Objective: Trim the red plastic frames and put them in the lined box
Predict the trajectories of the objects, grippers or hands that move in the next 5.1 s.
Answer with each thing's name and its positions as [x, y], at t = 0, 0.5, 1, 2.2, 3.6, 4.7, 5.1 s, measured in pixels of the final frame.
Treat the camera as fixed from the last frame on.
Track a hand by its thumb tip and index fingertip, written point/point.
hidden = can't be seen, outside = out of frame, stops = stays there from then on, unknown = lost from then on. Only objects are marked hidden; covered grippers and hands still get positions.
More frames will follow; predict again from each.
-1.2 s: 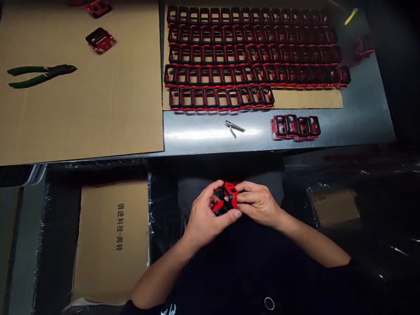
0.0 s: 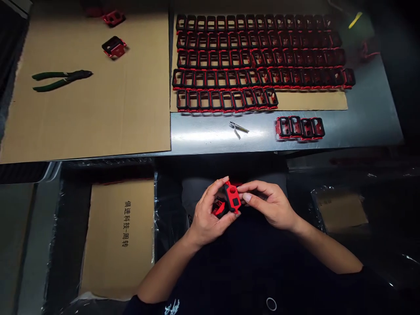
red and black plastic frame: [232, 198] [228, 196] [229, 197] [234, 202] [237, 210] [235, 207] [233, 208]
red and black plastic frame: [219, 207] [217, 206] [218, 208] [216, 212] [219, 216] stops
metal nail clipper: [238, 129] [238, 129] [238, 129] [238, 129] [250, 214] [249, 211] [248, 215]
left hand: [235, 211]/[224, 180] [233, 208]/[222, 180] [229, 206]/[223, 181] [232, 218]/[211, 178] [240, 226]/[233, 190] [240, 225]/[231, 189] [240, 229]/[230, 190]
right hand: [241, 196]/[235, 191] [237, 195]/[230, 190] [236, 196]/[230, 192] [237, 200]/[228, 198] [250, 223]/[248, 224] [248, 224]/[244, 222] [247, 225]/[243, 224]

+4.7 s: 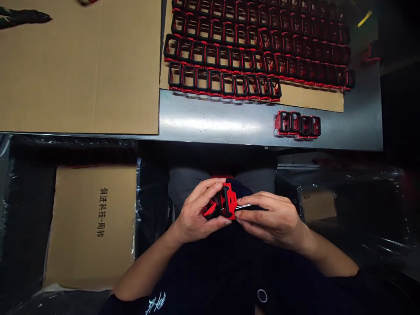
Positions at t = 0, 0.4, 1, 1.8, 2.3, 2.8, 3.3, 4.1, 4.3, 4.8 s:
red and black plastic frame: [228, 201] [227, 203] [206, 197] [218, 211] [218, 212] [219, 215] [219, 215] [214, 203] [214, 200] [216, 194]
red and black plastic frame: [211, 209] [210, 210] [193, 211] [203, 220] [204, 221] [203, 223] [202, 221] [201, 212] [202, 210] [205, 206]
metal nail clipper: [244, 207] [242, 211] [238, 146] [233, 117] stops
left hand: [232, 219]/[226, 183] [231, 223]/[225, 184] [214, 217]/[201, 182] [220, 219]/[207, 201] [222, 224]/[210, 204] [223, 229]/[211, 203] [222, 229]/[209, 202] [223, 224]/[208, 193] [224, 223]/[210, 192] [225, 212]/[211, 188]
right hand: [241, 219]/[236, 218] [240, 221]/[235, 220] [237, 151]/[237, 147] [219, 206]/[213, 207] [221, 208]/[213, 210] [223, 211]/[216, 212] [226, 208]/[218, 208] [220, 217]/[217, 202] [220, 218]/[220, 201] [223, 209]/[221, 193]

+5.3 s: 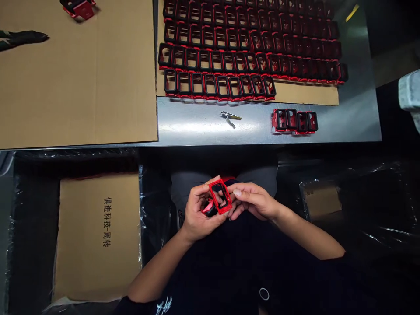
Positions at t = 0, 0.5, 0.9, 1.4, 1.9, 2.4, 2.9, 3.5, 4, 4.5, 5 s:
red and black plastic frame: [220, 197] [219, 197] [221, 194] [181, 190] [135, 182] stops
red and black plastic frame: [209, 207] [209, 208] [207, 207] [164, 199] [188, 190] [216, 179] [226, 182] [228, 188] [228, 190] [230, 192] [231, 193]
left hand: [230, 212]/[213, 189] [228, 211]/[212, 188] [224, 217]/[212, 190] [169, 195]/[168, 193] [132, 182]/[132, 184] [213, 161]/[220, 162] [217, 164]/[224, 165] [220, 182]/[223, 172] [220, 186]/[223, 175] [231, 209]/[227, 175] [231, 209]/[226, 175]
right hand: [233, 193]/[221, 197] [225, 208]/[219, 197] [226, 205]/[222, 192] [215, 206]/[201, 190] [224, 197]/[218, 191] [216, 196]/[224, 189] [223, 201]/[225, 184] [229, 208]/[228, 192] [228, 209]/[228, 193] [227, 210]/[228, 198] [247, 188]/[232, 188]

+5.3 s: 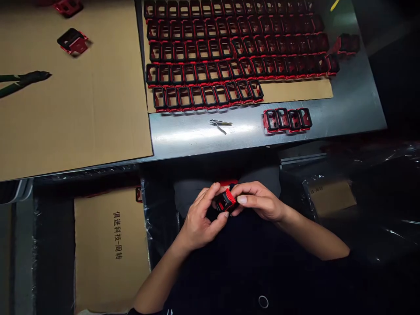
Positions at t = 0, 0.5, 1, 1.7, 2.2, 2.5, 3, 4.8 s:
left hand: [225, 211]/[218, 182] [221, 209]/[214, 182] [223, 212]/[216, 181] [232, 213]/[203, 180] [233, 215]/[209, 182] [233, 214]/[207, 188] [226, 208]/[209, 200] [226, 193]/[225, 175]
right hand: [238, 200]/[227, 202] [234, 213]/[231, 208] [229, 217]/[225, 212] [230, 209]/[228, 209] [231, 200]/[227, 197] [229, 207]/[227, 199] [225, 209]/[225, 201] [218, 199]/[224, 186]

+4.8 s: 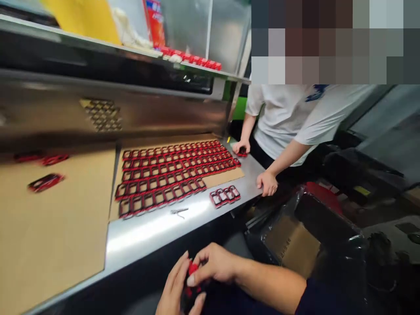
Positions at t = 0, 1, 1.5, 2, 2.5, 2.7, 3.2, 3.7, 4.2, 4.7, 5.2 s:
red and black plastic frame: [193, 284] [193, 300] [192, 300] [194, 304] outside outside outside outside [174, 308] [174, 298] outside
metal nail clipper: [179, 212] [206, 291] [207, 293] [209, 302] [184, 216] stops
left hand: [194, 288]/[189, 261] outside/[188, 269] outside/[188, 270] outside/[190, 275] outside/[145, 314] outside outside outside/[162, 305] outside/[169, 298] outside/[167, 292] outside
right hand: [184, 292]/[191, 278] outside/[205, 314] [209, 314]/[208, 314] outside [184, 221]/[186, 215] [180, 254]/[180, 254] outside outside outside/[185, 307] [185, 307]/[180, 302] [178, 298]/[180, 300]

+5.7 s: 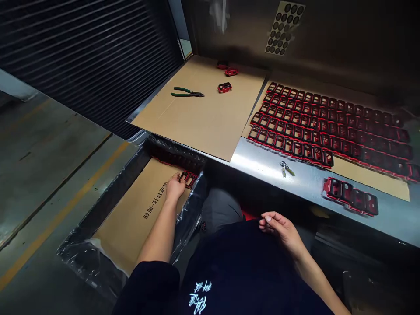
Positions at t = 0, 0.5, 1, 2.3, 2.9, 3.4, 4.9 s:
red and black plastic frame: [183, 179] [199, 177] stops
red and black plastic frame: [371, 205] [371, 205] [304, 208] [276, 229] [280, 227] [276, 228] [276, 224]
red and black plastic frame: [358, 199] [358, 199] [292, 206] [260, 228] [260, 228] [259, 228] [264, 226]
left hand: [188, 174]/[184, 171] [238, 193]/[243, 186] [310, 213]/[297, 198] [274, 244]/[270, 222] [273, 245]/[269, 222] [268, 242]/[269, 221] [273, 243]/[275, 207]
right hand: [263, 215]/[260, 216] [368, 218]/[372, 208] [301, 228]/[298, 223] [273, 243]/[272, 207] [274, 231]/[270, 207] [298, 222]/[280, 228] [272, 241]/[270, 241]

